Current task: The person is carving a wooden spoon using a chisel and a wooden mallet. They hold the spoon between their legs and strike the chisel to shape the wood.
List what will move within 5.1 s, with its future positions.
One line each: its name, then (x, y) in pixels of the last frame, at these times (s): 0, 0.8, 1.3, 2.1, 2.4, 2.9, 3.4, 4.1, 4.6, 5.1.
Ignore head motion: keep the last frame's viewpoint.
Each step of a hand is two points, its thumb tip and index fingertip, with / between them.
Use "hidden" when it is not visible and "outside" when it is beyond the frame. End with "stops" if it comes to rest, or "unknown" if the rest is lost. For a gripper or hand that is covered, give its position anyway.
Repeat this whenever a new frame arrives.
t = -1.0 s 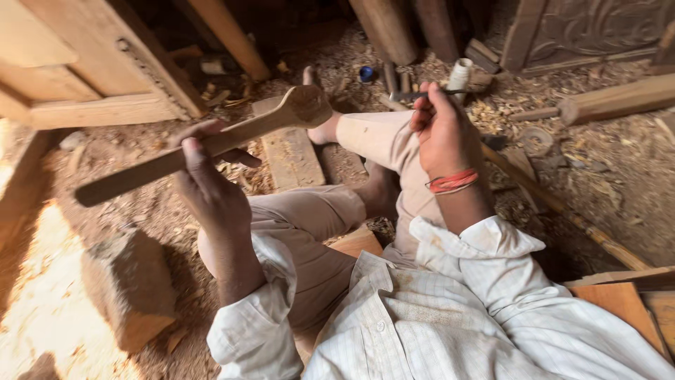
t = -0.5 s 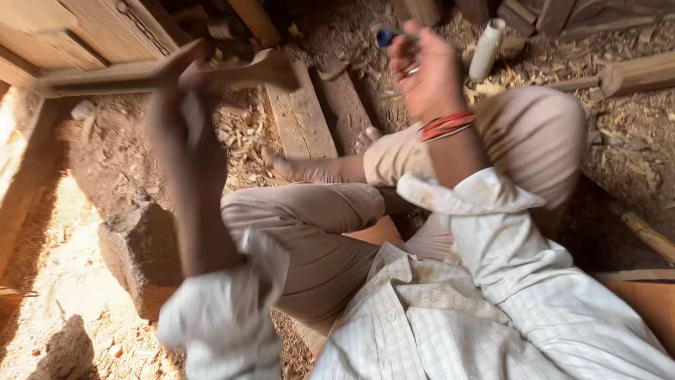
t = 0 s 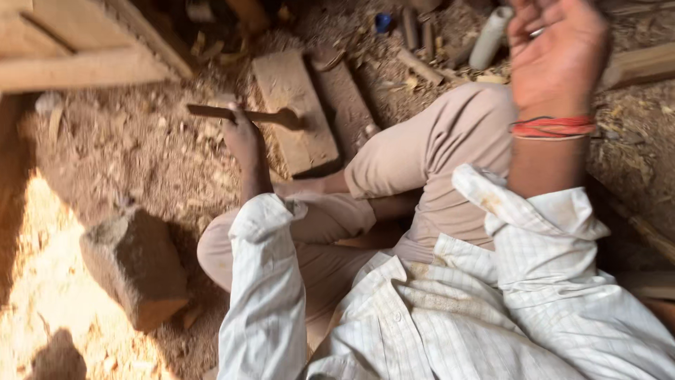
wooden spoon: (249, 115) (240, 151) (267, 115) (316, 102) (305, 102) (304, 90) (321, 91) (330, 86) stops
thin metal chisel: (421, 41) (425, 60) outside (345, 46) (356, 14) (347, 14) (346, 8) (340, 14) (349, 19) (298, 54)
left hand: (234, 107)/(244, 111) (221, 157)/(220, 157) (251, 112)/(243, 108) (289, 90)/(266, 76) (336, 94)/(284, 90) (349, 99)/(300, 83) (261, 88)/(253, 88) (304, 90)/(318, 108) (256, 95)/(285, 116) (285, 76)/(288, 69)
right hand: outside (427, 51)/(415, 35) (385, 23)/(376, 16) (341, 34)/(334, 39) (345, 3)/(340, 14) outside/(333, 13) outside outside/(343, 1) outside/(357, 2) (298, 43)/(298, 39)

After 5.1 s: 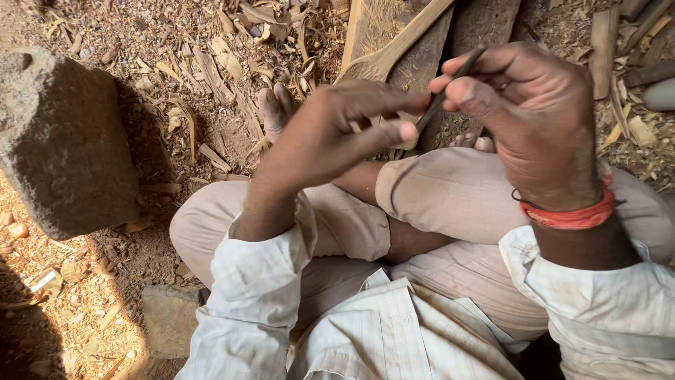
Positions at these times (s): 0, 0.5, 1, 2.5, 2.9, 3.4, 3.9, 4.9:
wooden spoon: (409, 35) (409, 35) (410, 28) (453, 56) stops
thin metal chisel: (443, 93) (467, 92) (521, 71) (540, 77) (538, 76) (533, 73) (528, 71) (535, 74)
left hand: (405, 122)/(412, 98) (370, 94)/(375, 82) (340, 96)/(329, 97) (327, 83)/(321, 91) (341, 84)/(332, 92) (332, 64)/(322, 76) (329, 76)/(331, 72) (323, 87)/(319, 87)
right hand: (461, 84)/(460, 67) (482, 79)/(477, 69) (572, 26)/(559, 36) (599, 41)/(590, 46) (594, 40)/(585, 49) (588, 37)/(581, 49) (585, 39)/(572, 49) (593, 43)/(576, 55)

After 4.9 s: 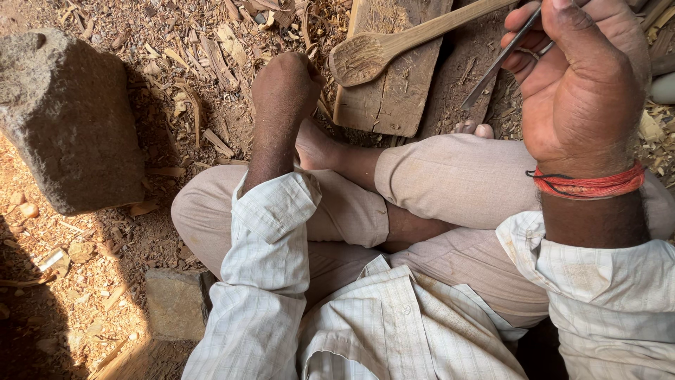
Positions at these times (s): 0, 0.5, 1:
wooden spoon: (430, 30) (431, 37) (435, 48)
left hand: (313, 75)/(309, 75) (346, 75)/(330, 80) (342, 38)/(335, 23)
right hand: (565, 13)/(549, 27) (553, 15)/(541, 26) (544, 20)/(533, 16)

